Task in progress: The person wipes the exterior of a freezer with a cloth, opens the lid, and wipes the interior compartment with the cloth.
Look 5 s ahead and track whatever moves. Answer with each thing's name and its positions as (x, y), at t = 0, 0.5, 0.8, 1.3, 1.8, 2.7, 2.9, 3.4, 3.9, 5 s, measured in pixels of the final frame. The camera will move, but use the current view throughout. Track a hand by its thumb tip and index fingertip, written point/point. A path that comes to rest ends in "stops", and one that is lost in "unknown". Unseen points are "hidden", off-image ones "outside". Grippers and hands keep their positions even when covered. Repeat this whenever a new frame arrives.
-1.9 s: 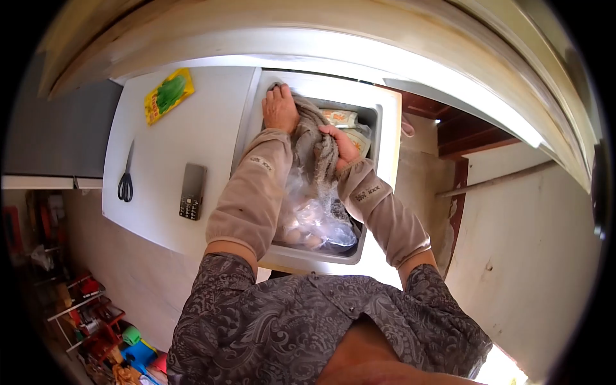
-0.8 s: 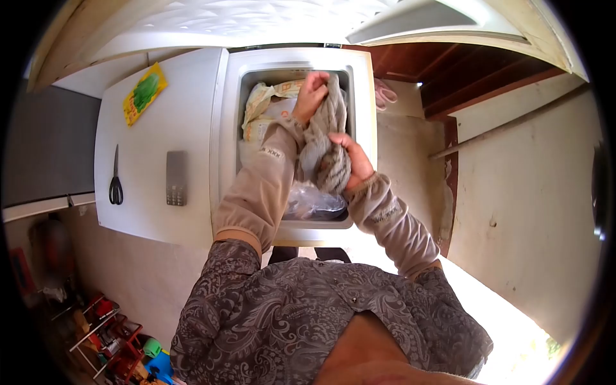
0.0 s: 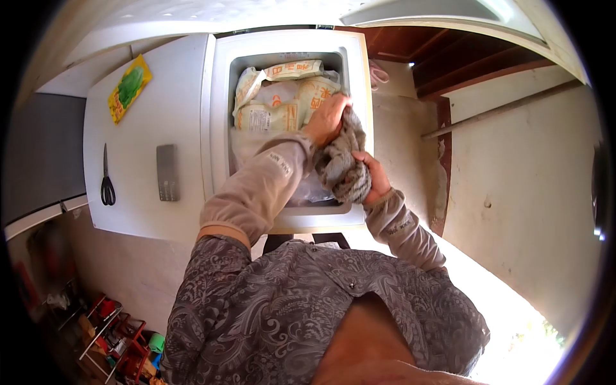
grey-brown cloth: (344, 162) (352, 228) (325, 270) (319, 205) (337, 164) (333, 181) (334, 177) (349, 131) (359, 228) (381, 159)
left hand: (339, 116)/(351, 105) (301, 215)/(306, 207) (276, 277)/(261, 258) (308, 136)/(306, 140) (347, 83)/(345, 84) (347, 115)/(341, 115) (343, 102)/(337, 106) (348, 90)/(352, 77) (344, 188)/(357, 184) (387, 164)/(385, 149)
right hand: (353, 151)/(337, 153) (374, 224)/(361, 202) (367, 265)/(347, 231) (338, 200)/(320, 199) (351, 156)/(333, 154) (348, 170)/(331, 168) (351, 168)/(334, 164) (363, 130)/(347, 125) (388, 225)/(372, 215) (407, 305)/(404, 297)

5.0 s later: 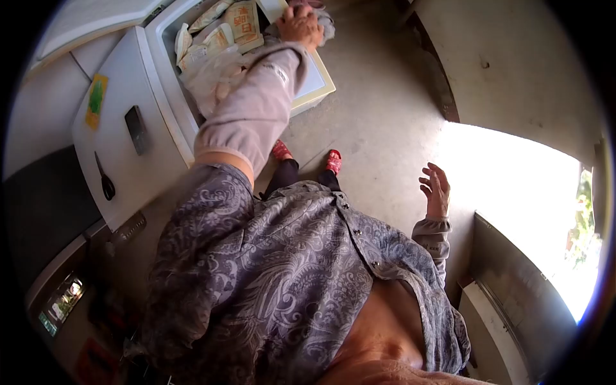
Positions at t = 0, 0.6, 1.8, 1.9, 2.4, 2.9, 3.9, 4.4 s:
grey-brown cloth: (313, 26) (288, 97) (197, 152) (206, 149) (194, 129) (188, 161) (155, 115) (169, 72)
left hand: (320, 26)/(312, 17) (271, 107)/(266, 94) (189, 144)/(188, 138) (200, 142)/(198, 139) (183, 127)/(181, 118) (169, 162)/(171, 144) (137, 192)/(140, 173) (142, 81)/(147, 71)
right hand: (434, 171)/(429, 165) (431, 175)/(426, 167) (268, 142)/(266, 138) (265, 137)/(263, 133) (266, 111)/(261, 113) (242, 119)/(233, 117) (191, 11)/(185, 19) (155, 39)/(151, 34)

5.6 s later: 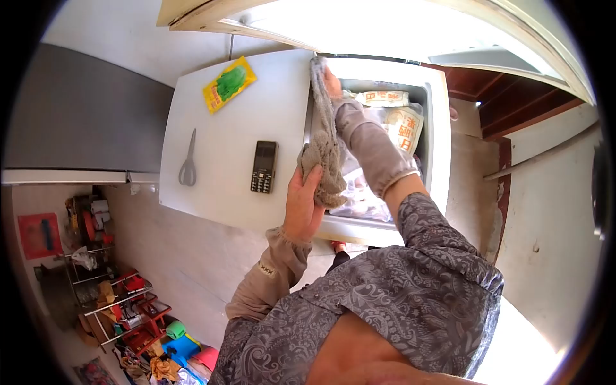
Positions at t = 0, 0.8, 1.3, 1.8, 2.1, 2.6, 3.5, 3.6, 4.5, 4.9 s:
grey-brown cloth: (324, 144) (314, 158) (320, 147) (317, 208) (312, 227) (301, 237) (310, 281) (302, 297) (300, 280) (269, 280)
left hand: (316, 169)/(318, 152) (304, 171)/(310, 155) (308, 164)/(313, 148) (302, 224)/(306, 200) (299, 249)/(299, 224) (279, 255)/(284, 229) (295, 296)/(305, 272) (286, 307)/(297, 283) (281, 297)/(285, 273) (241, 285)/(246, 270)
right hand: (316, 75)/(319, 73) (307, 90)/(312, 82) (300, 63)/(312, 60) (296, 185)/(305, 164) (297, 174)/(306, 160) (314, 187)/(312, 178) (301, 250)/(294, 239) (297, 268)/(291, 258) (309, 236)/(306, 230) (301, 271)/(295, 266)

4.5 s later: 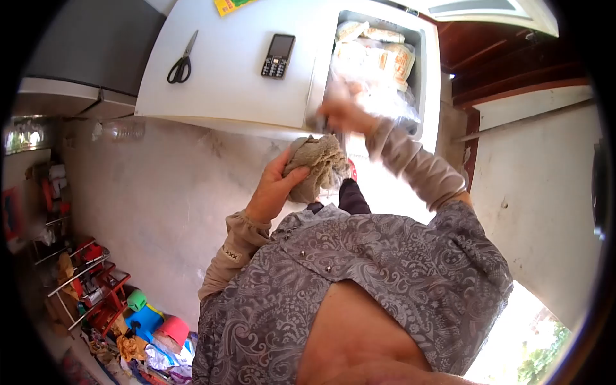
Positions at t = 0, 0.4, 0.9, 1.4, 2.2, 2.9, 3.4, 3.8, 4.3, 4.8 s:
grey-brown cloth: (317, 164) (271, 176) (233, 192) (242, 222) (258, 187) (369, 25) (350, 6) (328, 81) (303, 109) outside
white freezer lid: (472, 10) (472, 10) (472, 10) (472, 10) (472, 10) (472, 10) (472, 10) (472, 10) (472, 10) outside
left hand: (307, 169)/(309, 143) (244, 172)/(249, 157) (193, 224)/(195, 211) (186, 235)/(177, 223) (232, 199)/(228, 178) (323, 160)/(316, 145) (269, 208)/(266, 198) (245, 182)/(245, 171) (322, 139)/(283, 104) outside
right hand: (323, 122)/(317, 119) (304, 171)/(297, 166) (276, 194)/(257, 174) (242, 209)/(240, 205) (317, 165)/(304, 154) (383, 13)/(371, 14) outside (323, 86)/(321, 74) (318, 105)/(287, 119) unknown

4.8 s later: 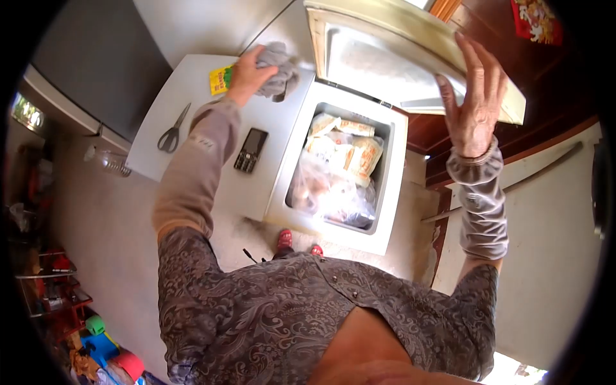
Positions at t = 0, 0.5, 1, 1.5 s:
grey-brown cloth: (275, 70) (300, 70) (317, 70) (341, 16)
white freezer lid: (399, 65) (415, 47) (406, 39) (399, 33)
left hand: (274, 68)/(263, 44) (312, 72)/(311, 66) (310, 59)/(300, 64) (334, 3)/(316, 12)
right hand: (436, 72)/(459, 37) (429, 6)/outside outside outside

